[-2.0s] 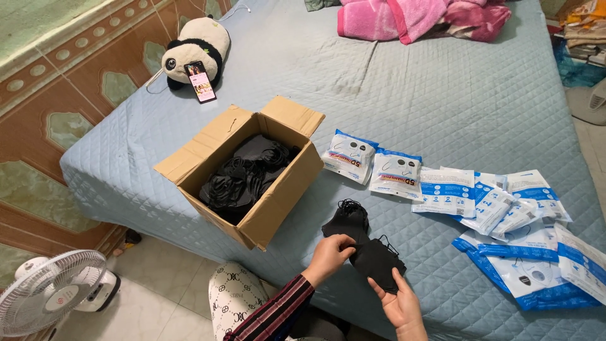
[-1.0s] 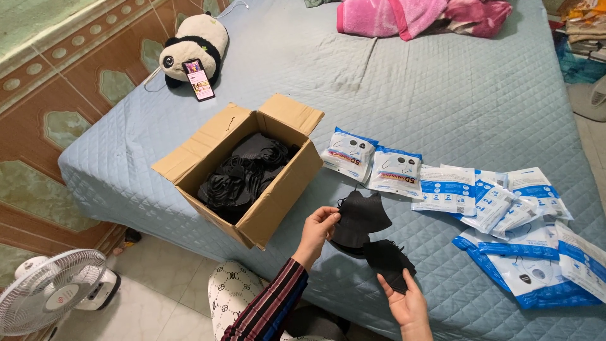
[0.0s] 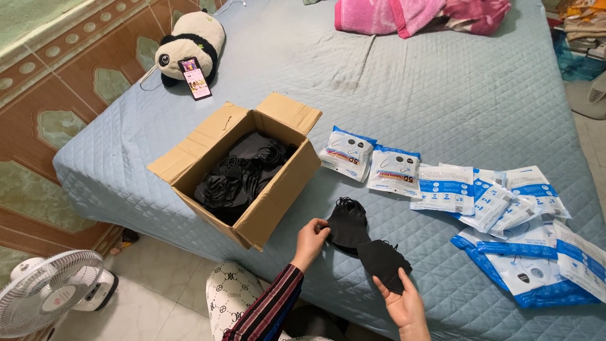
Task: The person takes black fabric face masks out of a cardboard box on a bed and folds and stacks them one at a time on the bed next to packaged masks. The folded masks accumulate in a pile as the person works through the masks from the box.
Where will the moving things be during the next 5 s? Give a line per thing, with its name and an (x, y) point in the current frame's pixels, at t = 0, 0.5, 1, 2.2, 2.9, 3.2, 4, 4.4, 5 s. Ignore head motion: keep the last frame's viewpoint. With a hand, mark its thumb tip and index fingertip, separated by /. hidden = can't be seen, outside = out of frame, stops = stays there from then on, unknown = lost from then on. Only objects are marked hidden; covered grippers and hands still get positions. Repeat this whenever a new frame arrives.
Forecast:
small bunch of black face masks: (384, 264) (380, 264) (380, 265) (384, 265) (387, 265) (397, 261) (384, 260) stops
black face mask: hidden (374, 257) (374, 258) (362, 233) (364, 229) (351, 215) hidden hidden hidden
black face mask: hidden hidden hidden hidden hidden hidden (375, 250) (372, 251) (348, 220)
left hand: (327, 231)/(326, 226) (351, 248)/(352, 247) (351, 253)/(351, 248) (337, 227)/(340, 226) (337, 222)/(339, 219) (327, 220)/(328, 218) (349, 240)/(352, 240) (351, 251)/(353, 242) (328, 218)/(333, 209)
right hand: (402, 269)/(389, 263) (394, 269)/(380, 264) (393, 270)/(381, 265) (408, 271)/(391, 262) (401, 272)/(394, 266) (414, 273)/(409, 268) (396, 266)/(390, 261) (393, 267)/(386, 262) (407, 268)/(392, 260)

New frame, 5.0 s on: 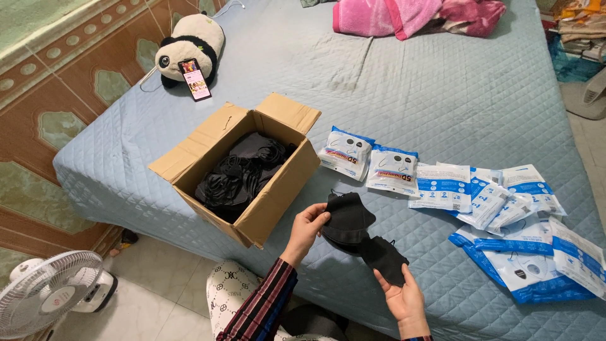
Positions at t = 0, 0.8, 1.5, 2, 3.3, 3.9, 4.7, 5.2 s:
small bunch of black face masks: (384, 260) (395, 260) (382, 260) (378, 261) (373, 269) (370, 267) (386, 263) (391, 262)
black face mask: hidden hidden hidden hidden (373, 266) (368, 260) (349, 241) (364, 218)
left hand: (327, 215)/(332, 207) (329, 218)/(333, 211) (345, 232)/(346, 226) (357, 253)/(355, 237) (353, 259)/(352, 254) (352, 255)/(353, 232) (332, 234)/(332, 235) (337, 218)/(341, 214)
right hand: (406, 265)/(391, 258) (414, 268)/(404, 264) (402, 264)/(389, 258) (395, 266)/(381, 261) (392, 273)/(378, 268) (393, 275)/(383, 267) (408, 273)/(398, 270) (411, 275)/(403, 271)

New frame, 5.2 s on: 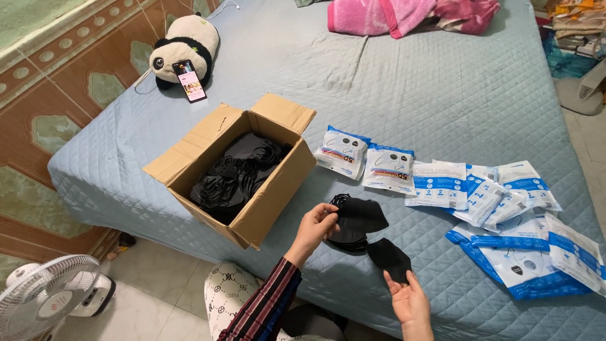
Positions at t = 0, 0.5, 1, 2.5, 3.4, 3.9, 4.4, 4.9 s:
thick stack of black face masks: (347, 235) (347, 235) (347, 235) (347, 235) (341, 244) (346, 250) (354, 244) (350, 235)
small bunch of black face masks: (389, 260) (388, 258) (370, 257) hidden hidden hidden hidden hidden
black face mask: (361, 216) (345, 224) hidden hidden hidden hidden hidden hidden
left hand: (334, 216)/(337, 212) (323, 226)/(322, 219) (349, 246)/(351, 248) (327, 225)/(317, 210) (342, 251)/(340, 239) (342, 251)/(348, 233) (355, 251)/(349, 223) (348, 248)/(346, 231)
right hand: (409, 272)/(401, 268) (408, 270)/(399, 264) (391, 267)/(382, 261) (378, 248)/(374, 240) (359, 256)/(359, 250) (358, 262)/(369, 240) (374, 250)/(366, 246) (372, 254)/(386, 222)

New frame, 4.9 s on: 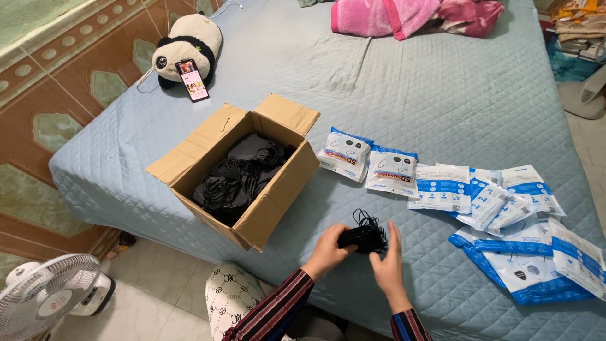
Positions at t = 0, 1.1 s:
thick stack of black face masks: (361, 238) (363, 251)
left hand: (351, 249)/(349, 232) (359, 255)/(360, 239)
right hand: (374, 255)/(390, 224) (373, 251)/(367, 243)

